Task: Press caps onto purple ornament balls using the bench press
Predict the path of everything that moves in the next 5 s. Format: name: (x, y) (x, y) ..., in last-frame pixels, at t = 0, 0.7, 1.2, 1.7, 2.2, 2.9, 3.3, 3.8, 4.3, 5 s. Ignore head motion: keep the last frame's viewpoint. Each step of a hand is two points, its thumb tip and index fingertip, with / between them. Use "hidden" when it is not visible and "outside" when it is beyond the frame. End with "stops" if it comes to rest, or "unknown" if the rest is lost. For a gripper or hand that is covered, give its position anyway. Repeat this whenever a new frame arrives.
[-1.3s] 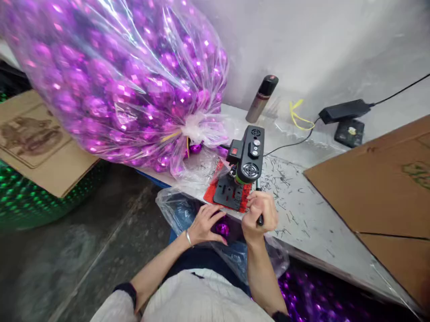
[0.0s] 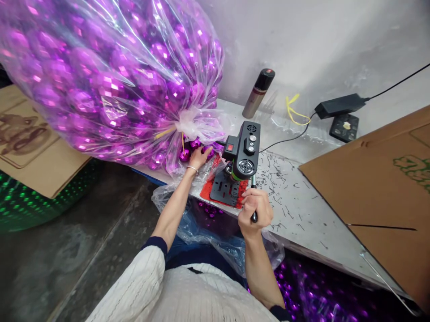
purple ornament ball: (209, 152) (219, 183) (224, 181) (229, 183) (230, 184) (229, 184) (228, 184) (226, 204) hidden hidden
purple ornament ball: hidden (203, 157) (203, 157) (203, 157) (203, 157) (203, 157) (203, 157) (203, 157) (205, 155) (221, 179)
black press lever handle: (254, 211) (260, 209) (259, 211) (258, 212) (251, 214) (247, 214) (245, 213) (256, 211) (249, 213) (253, 213)
left hand: (212, 147)/(208, 148) (214, 178)/(216, 174) (227, 186)/(222, 174) (232, 190)/(228, 175) (233, 192)/(228, 176) (232, 193)/(228, 176) (232, 193)/(228, 176) (225, 214)/(227, 201) (212, 154)/(203, 148) (223, 185)/(220, 172)
right hand: (249, 198)/(242, 205) (253, 194)/(245, 202) (251, 196)/(244, 202) (251, 196)/(243, 203) (246, 202)/(238, 205) (244, 206)/(236, 207) (242, 205)/(235, 206) (250, 197)/(242, 204) (245, 201)/(238, 206) (248, 199)/(241, 204)

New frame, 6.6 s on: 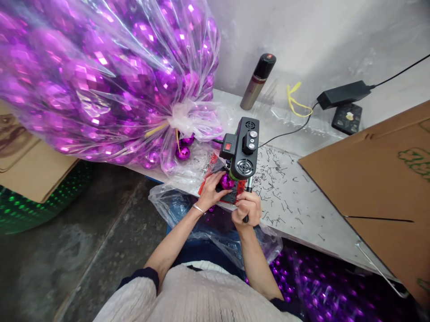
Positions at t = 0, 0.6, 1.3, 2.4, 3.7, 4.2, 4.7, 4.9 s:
purple ornament ball: (183, 152) (183, 152) (183, 149) (221, 182) (227, 180) stops
black press lever handle: (246, 213) (249, 213) (250, 213) (254, 213) (247, 213) (246, 213) (242, 212) (256, 213)
left hand: (232, 191)/(226, 173) (232, 191)/(226, 173) (189, 155)/(185, 142) (225, 188)/(218, 172) (233, 189)/(226, 173) (232, 190)/(226, 173) (233, 190)/(227, 173) (233, 194)/(227, 174)
right hand: (243, 205)/(235, 206) (248, 201)/(239, 205) (246, 200)/(238, 206) (248, 199)/(240, 204) (243, 204)/(236, 204) (243, 205)/(235, 205) (241, 205)/(233, 207) (251, 198)/(241, 204)

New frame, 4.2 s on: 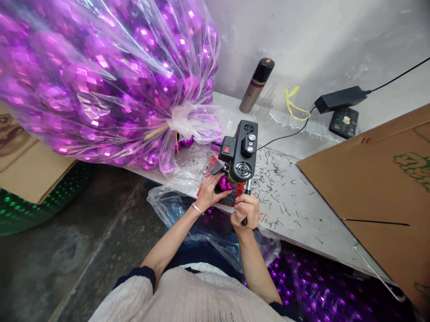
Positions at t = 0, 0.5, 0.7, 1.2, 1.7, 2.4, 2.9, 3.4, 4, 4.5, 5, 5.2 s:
purple ornament ball: (225, 183) (225, 184) (225, 185) (203, 230) hidden hidden hidden hidden hidden hidden hidden hidden
purple ornament ball: hidden hidden hidden hidden (195, 148) (221, 184) (223, 183) (218, 182) (223, 183) stops
black press lever handle: (245, 216) (241, 215) (254, 215) (251, 214) (249, 215) (255, 215) (253, 215) (254, 215) (254, 216) (253, 217) (246, 215) (246, 216)
left hand: (231, 192)/(225, 175) (232, 192)/(225, 175) (232, 196)/(226, 176) (194, 156)/(194, 144) (200, 154)/(194, 138) (226, 190)/(219, 173) (228, 190)/(222, 172) (220, 189)/(216, 171) (226, 192)/(222, 174) (230, 193)/(225, 173) stops
right hand: (241, 207)/(233, 208) (239, 207)/(231, 209) (249, 201)/(239, 207) (246, 201)/(238, 207) (244, 202)/(237, 207) (249, 199)/(241, 207) (249, 201)/(240, 207) (249, 200)/(241, 206) (248, 201)/(240, 207) (248, 201)/(240, 207) (242, 205)/(234, 206) (242, 206)/(234, 208)

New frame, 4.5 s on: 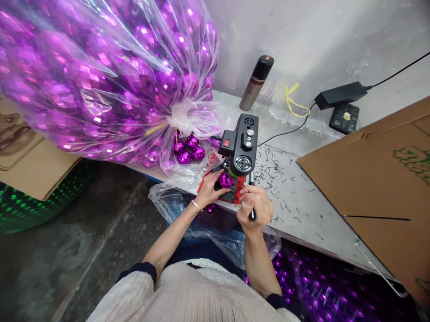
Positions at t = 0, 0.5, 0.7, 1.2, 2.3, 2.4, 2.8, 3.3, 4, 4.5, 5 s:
purple ornament ball: (226, 180) (226, 179) (225, 180) (226, 180) (217, 214) (211, 228) hidden hidden hidden hidden hidden
purple ornament ball: (198, 153) (198, 153) (198, 153) (198, 153) (198, 153) (198, 153) (201, 150) (211, 182) (226, 179) stops
left hand: (230, 190)/(225, 170) (231, 190)/(225, 171) (230, 191)/(225, 171) (230, 190)/(225, 172) (221, 224)/(214, 190) (213, 199)/(205, 174) (203, 157)/(207, 144) (206, 178)/(213, 175) (231, 186)/(225, 170) stops

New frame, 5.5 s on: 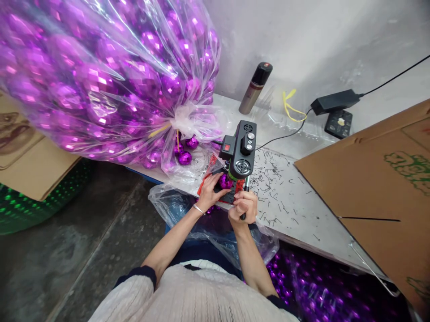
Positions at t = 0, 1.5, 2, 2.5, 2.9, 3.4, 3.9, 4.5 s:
purple ornament ball: (185, 158) (206, 173) (223, 181) stops
black press lever handle: (243, 211) (255, 206) (252, 208) (252, 211) (252, 210) (246, 212) stops
left hand: (230, 190)/(223, 174) (210, 179)/(203, 163) (226, 190)/(224, 173) (226, 189)/(223, 172) (232, 189)/(225, 173) (229, 190)/(224, 173) stops
right hand: (243, 204)/(233, 204) (249, 194)/(241, 202) (247, 195)/(240, 203) (247, 196)/(239, 202) (248, 197)/(239, 202) (241, 200)/(234, 202) stops

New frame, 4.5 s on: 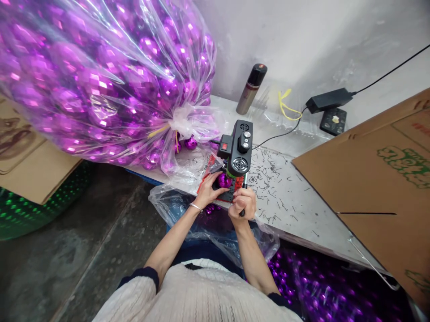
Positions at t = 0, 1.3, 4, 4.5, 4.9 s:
purple ornament ball: (191, 143) (189, 140) (253, 245) hidden hidden
black press lever handle: (243, 208) (246, 206) (255, 195) stops
left hand: (228, 188)/(223, 172) (195, 141)/(191, 138) (236, 230)/(239, 223) (221, 210)/(215, 207) (189, 179)/(187, 178)
right hand: (241, 200)/(233, 201) (242, 195)/(234, 202) (232, 242)/(248, 228) unknown

